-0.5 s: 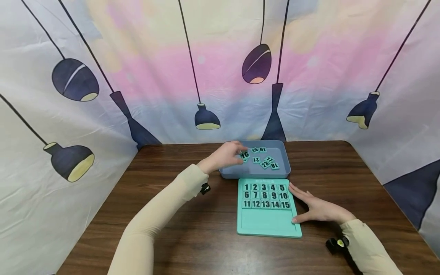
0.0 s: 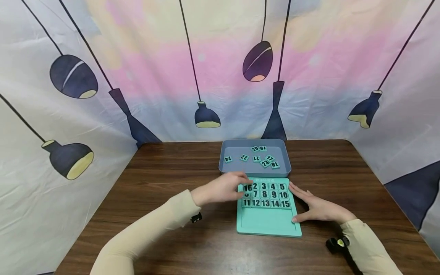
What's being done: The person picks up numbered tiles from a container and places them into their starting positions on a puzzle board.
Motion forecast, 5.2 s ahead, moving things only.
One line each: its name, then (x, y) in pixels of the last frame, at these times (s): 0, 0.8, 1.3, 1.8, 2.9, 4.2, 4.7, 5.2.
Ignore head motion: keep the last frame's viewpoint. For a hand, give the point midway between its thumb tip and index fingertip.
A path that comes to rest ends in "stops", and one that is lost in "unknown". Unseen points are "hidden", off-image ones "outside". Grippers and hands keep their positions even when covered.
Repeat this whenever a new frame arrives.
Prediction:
teal number tile 16: (247, 188) (248, 215) stops
left hand: (243, 188) (242, 216) (240, 214) (238, 204) (241, 119) (268, 155) (266, 161) (264, 157)

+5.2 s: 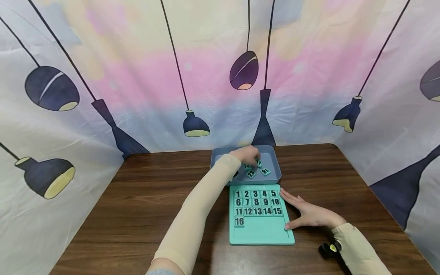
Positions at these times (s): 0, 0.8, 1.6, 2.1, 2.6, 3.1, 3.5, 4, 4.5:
teal number tile 17: (258, 163) (255, 153) (252, 199) (252, 223) stops
left hand: (254, 163) (249, 155) (246, 201) (247, 226) (245, 225) (243, 223) (243, 220) (236, 186) (241, 153)

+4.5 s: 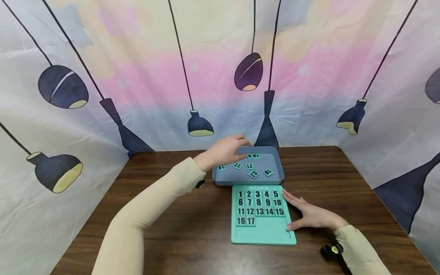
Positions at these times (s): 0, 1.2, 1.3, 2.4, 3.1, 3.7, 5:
teal number tile 18: (268, 173) (268, 173) (268, 173) (270, 175) (263, 149) (257, 157) (265, 220)
left hand: (245, 153) (265, 163) (265, 165) (264, 175) (257, 151) (251, 159) (257, 223)

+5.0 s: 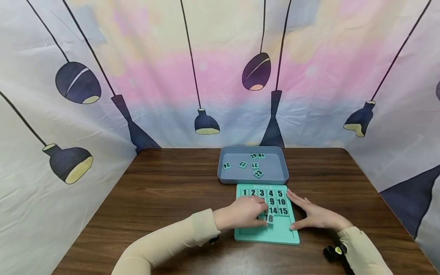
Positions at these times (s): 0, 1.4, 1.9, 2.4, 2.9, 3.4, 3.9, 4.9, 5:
left hand: (261, 221) (258, 221) (257, 191) (255, 147) (260, 144) (258, 153) (257, 157) (253, 162) (252, 161)

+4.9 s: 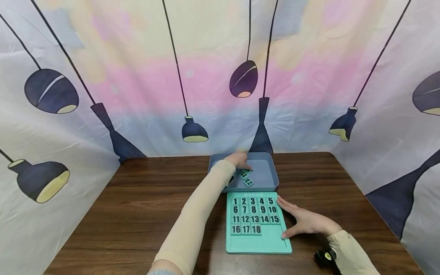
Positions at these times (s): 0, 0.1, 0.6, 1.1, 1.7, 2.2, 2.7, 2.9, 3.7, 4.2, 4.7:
teal number tile 19: (247, 170) (248, 170) (248, 169) (248, 168) (248, 163) (254, 183) (263, 218) (264, 221) (264, 231) (267, 233) (268, 230)
left hand: (243, 169) (242, 168) (243, 170) (243, 169) (243, 165) (249, 185) (255, 219) (257, 224) (257, 237) (261, 236) (261, 231)

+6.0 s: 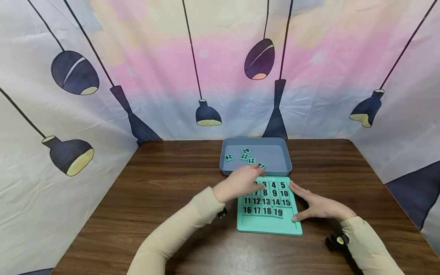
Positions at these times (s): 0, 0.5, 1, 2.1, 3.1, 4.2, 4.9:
teal number tile 20: (246, 150) (246, 150) (246, 150) (246, 151) (230, 148) (270, 172) (284, 205)
blue-gray plastic tray: (256, 157) (256, 157) (256, 157) (256, 157) (244, 157) stops
left hand: (260, 183) (248, 129) (244, 121) (240, 154) (223, 153) (263, 174) (277, 208)

